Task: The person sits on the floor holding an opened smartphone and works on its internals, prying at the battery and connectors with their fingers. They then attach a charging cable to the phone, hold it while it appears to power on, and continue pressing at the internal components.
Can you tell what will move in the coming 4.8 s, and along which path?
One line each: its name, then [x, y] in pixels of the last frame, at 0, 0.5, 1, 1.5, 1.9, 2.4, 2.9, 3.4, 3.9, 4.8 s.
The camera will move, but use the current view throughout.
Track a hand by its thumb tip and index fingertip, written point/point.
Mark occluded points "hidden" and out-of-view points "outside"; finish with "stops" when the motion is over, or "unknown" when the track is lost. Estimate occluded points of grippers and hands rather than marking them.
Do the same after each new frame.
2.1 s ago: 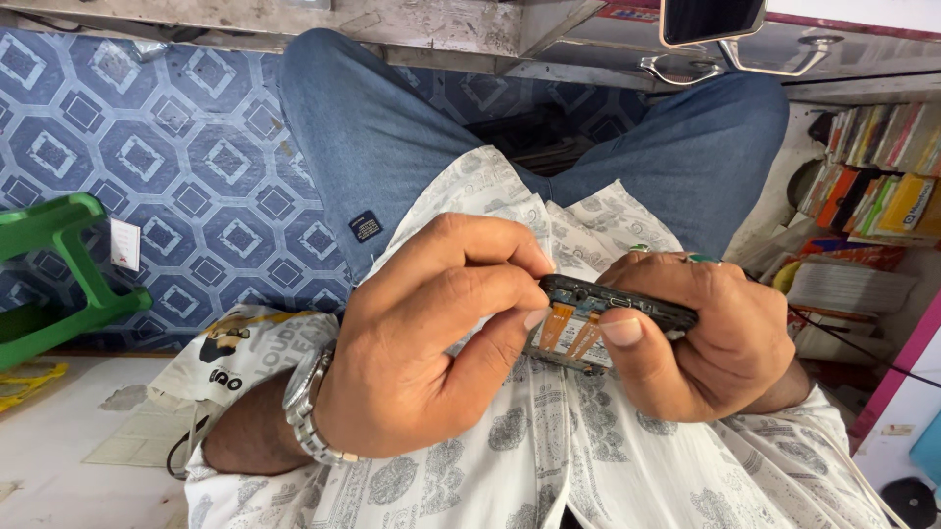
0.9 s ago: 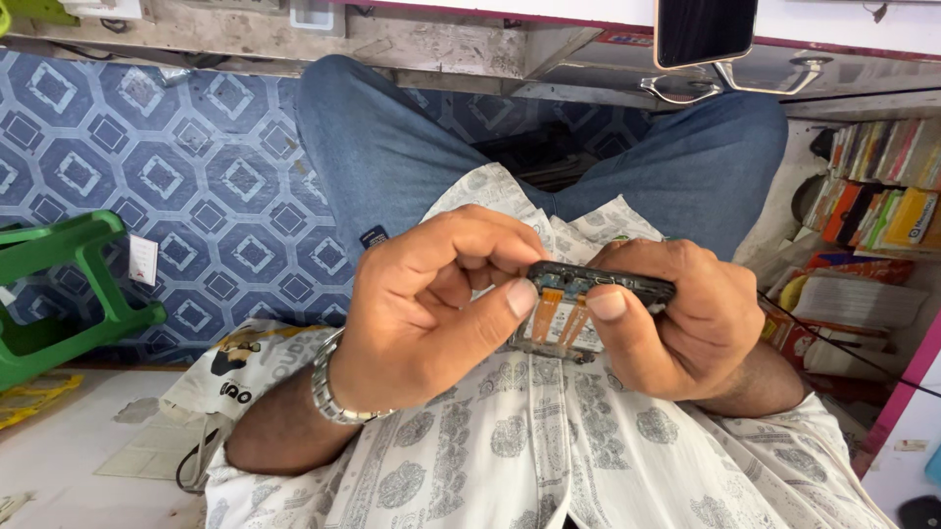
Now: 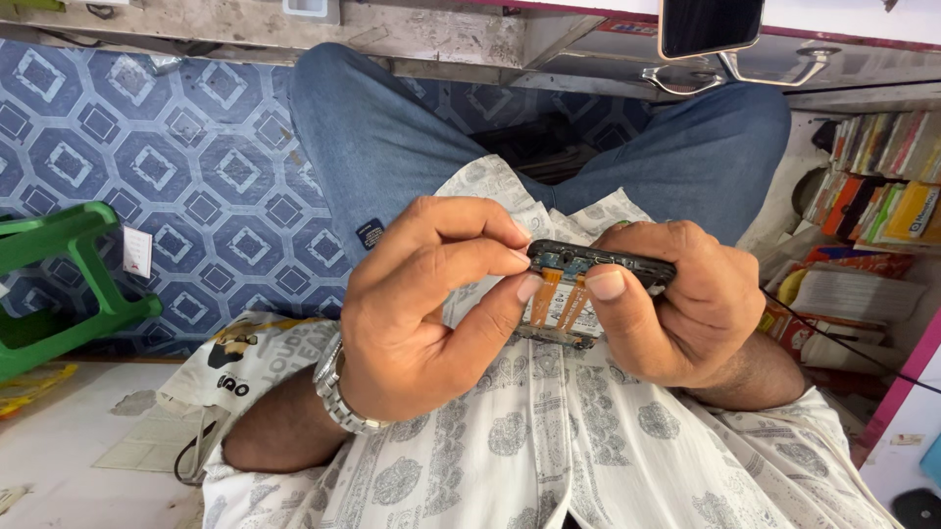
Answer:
left hand: [521, 283]/[511, 263] [521, 282]/[524, 262] [525, 286]/[518, 277] [526, 295]/[520, 273] [526, 295]/[510, 279] [533, 300]/[508, 284] [530, 303]/[510, 284] [537, 285]/[517, 272] [523, 303]/[535, 254] [527, 297]/[519, 265]
right hand: [605, 260]/[614, 252] [604, 261]/[613, 252] [601, 279]/[619, 260] [603, 285]/[625, 265] [601, 290]/[622, 264] [605, 285]/[625, 263] [605, 288]/[624, 263] [605, 271]/[617, 253] [622, 274]/[620, 264] [622, 271]/[621, 258]

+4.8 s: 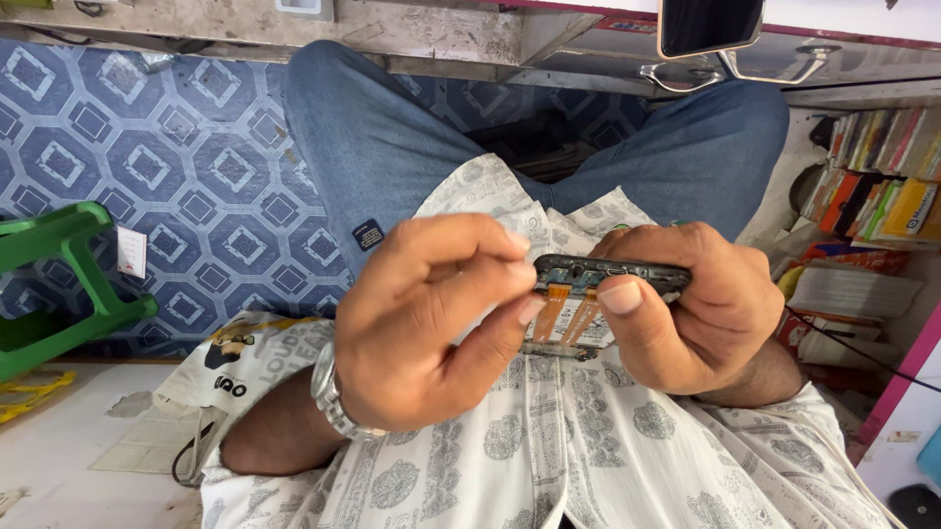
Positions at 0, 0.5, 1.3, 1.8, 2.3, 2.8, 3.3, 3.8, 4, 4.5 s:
opened smartphone with orange flex cables: [587, 306] [585, 309] [589, 322] [593, 313] [589, 312] [585, 300] [581, 295] [583, 286] stops
left hand: [526, 300]/[518, 268] [530, 312]/[533, 287] [516, 316]/[522, 270] [530, 318]/[543, 256] [526, 302]/[536, 262] [519, 294]/[515, 249] [533, 284]/[524, 260] [528, 292]/[521, 276] [519, 284]/[535, 261] [527, 292]/[530, 271]
right hand: [622, 273]/[621, 260] [617, 274]/[616, 261] [629, 284]/[622, 276] [634, 271]/[626, 263] [626, 282]/[624, 268] [625, 267]/[624, 254] [615, 261]/[620, 249] [626, 244]/[623, 239] [631, 238]/[627, 238] [637, 244]/[632, 241]

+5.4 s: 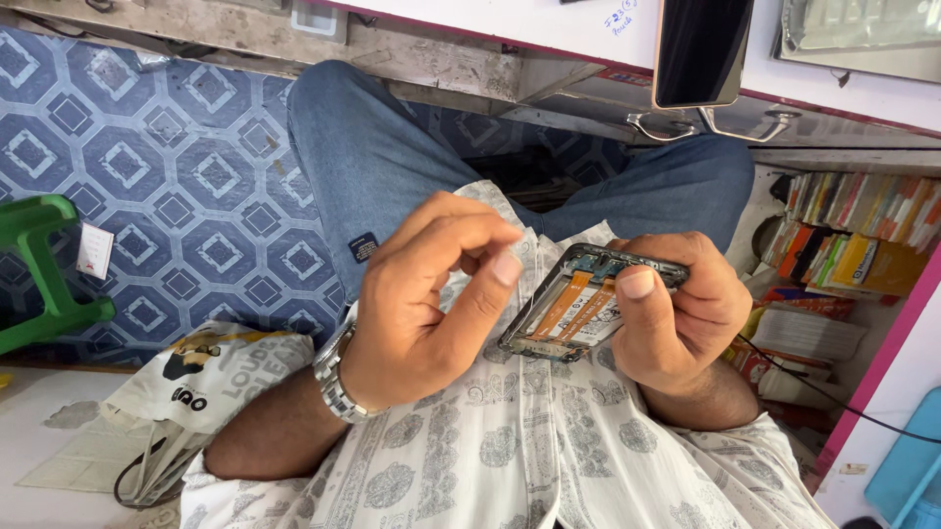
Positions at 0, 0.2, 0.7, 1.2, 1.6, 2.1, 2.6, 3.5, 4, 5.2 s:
opened smartphone with orange flex cables: [584, 304] [582, 302] [582, 301] [578, 299] [582, 311] [584, 326] [578, 335] [577, 345] stops
left hand: [511, 262]/[516, 234] [534, 279]/[529, 269] [537, 309]/[535, 294] [457, 252]/[465, 264] [527, 284]/[534, 261] [529, 309]/[532, 291] [530, 326]/[527, 292] [519, 345]/[525, 327] [525, 344]/[525, 319] [517, 339]/[525, 320]
right hand: [643, 265]/[629, 264] [635, 262]/[623, 262] [623, 258]/[615, 258] [638, 250]/[623, 253] [632, 270]/[620, 269] [619, 297]/[612, 287] [609, 305]/[602, 294] [608, 325]/[602, 310] [609, 328]/[602, 312] [593, 344]/[611, 311]

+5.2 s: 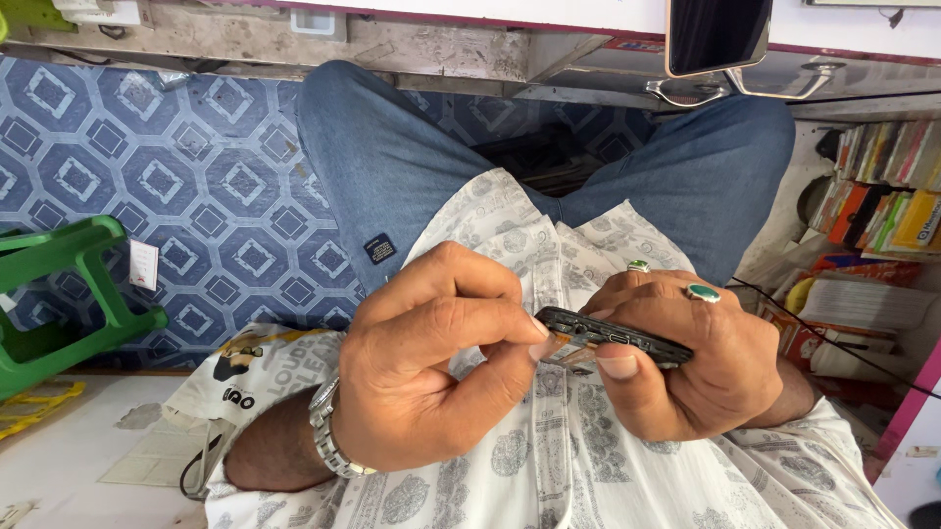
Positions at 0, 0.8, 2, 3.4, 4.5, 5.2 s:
opened smartphone with orange flex cables: [595, 344] [600, 343] [613, 377] [612, 361] [599, 326] [612, 282]
left hand: [527, 343]/[532, 325] [528, 348]/[537, 331] [542, 384]/[556, 336] [543, 371]/[556, 324] [542, 316]/[548, 279] [537, 331]/[555, 249]
right hand: [610, 343]/[628, 307] [606, 343]/[623, 313] [606, 381]/[626, 333] [615, 366]/[622, 327] [636, 296]/[631, 283] [660, 202]/[646, 224]

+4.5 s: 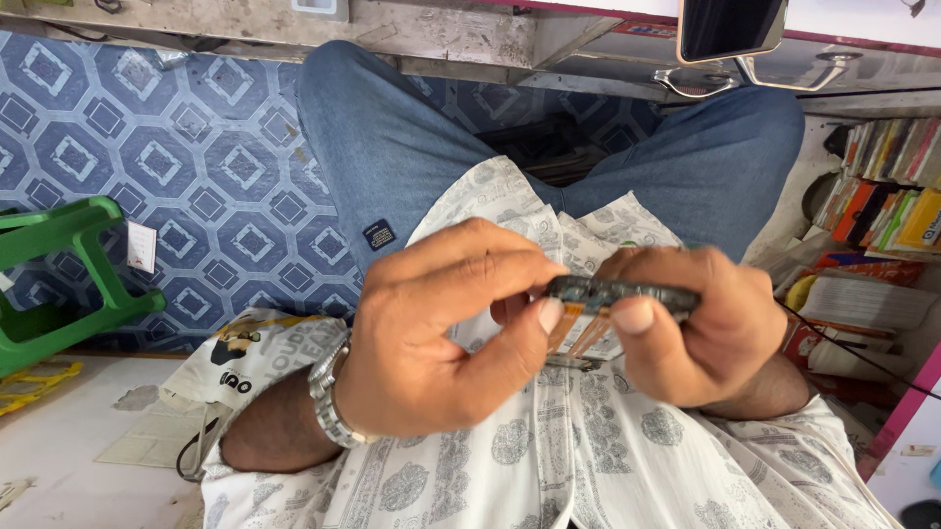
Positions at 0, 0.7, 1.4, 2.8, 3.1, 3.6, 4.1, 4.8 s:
opened smartphone with orange flex cables: [600, 320] [615, 276] [607, 241] [599, 293] [602, 297] [595, 293] [607, 280] [561, 266]
left hand: [542, 309]/[550, 271] [537, 323]/[558, 241] [533, 293]/[550, 248] [536, 264]/[545, 202] [543, 266]/[553, 205] [533, 267]/[545, 208] [556, 315]/[568, 251] [484, 284]/[499, 219]
right hand: [638, 290]/[634, 277] [665, 195]/[650, 217] [663, 152]/[647, 180] [645, 227]/[632, 243] [648, 234]/[638, 246] [648, 213]/[634, 234] [658, 194]/[639, 216] [673, 250]/[645, 241]

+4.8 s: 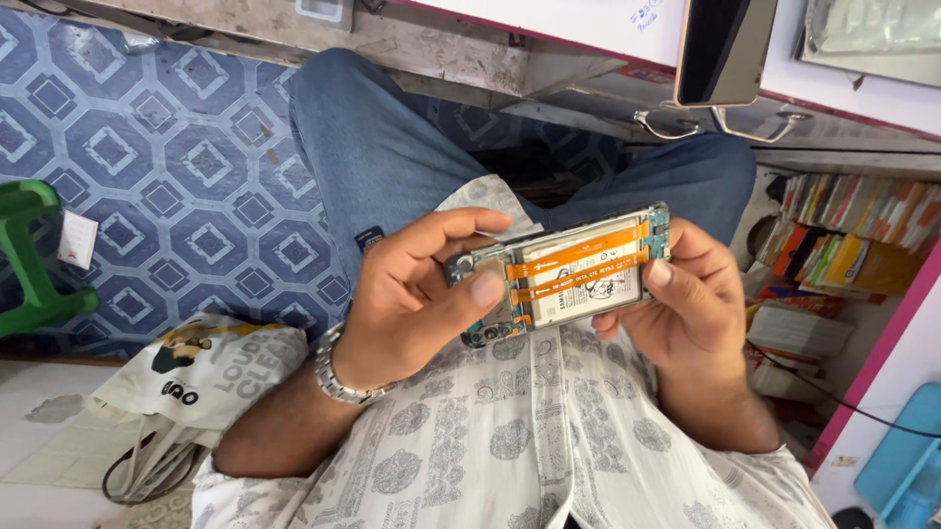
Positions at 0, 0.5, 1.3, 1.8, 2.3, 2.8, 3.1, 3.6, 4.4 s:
opened smartphone with orange flex cables: [560, 275] [495, 291] [512, 331] [516, 331] [511, 322] [495, 311] [498, 316] [504, 317] [509, 321]
left hand: [491, 287]/[504, 227] [510, 305]/[520, 282] [546, 371]/[549, 353] [549, 372]/[552, 354] [551, 359]/[562, 344] [536, 344]/[549, 328] [538, 354]/[543, 341] [541, 355]/[551, 339] [547, 357]/[555, 344]
right hand: [660, 266]/[635, 257] [596, 342]/[577, 304] [602, 321]/[586, 307] [603, 320]/[588, 308] [604, 313]/[607, 292] [607, 327]/[635, 285] [620, 334]/[621, 315] [617, 337]/[618, 316] [604, 329]/[618, 312]

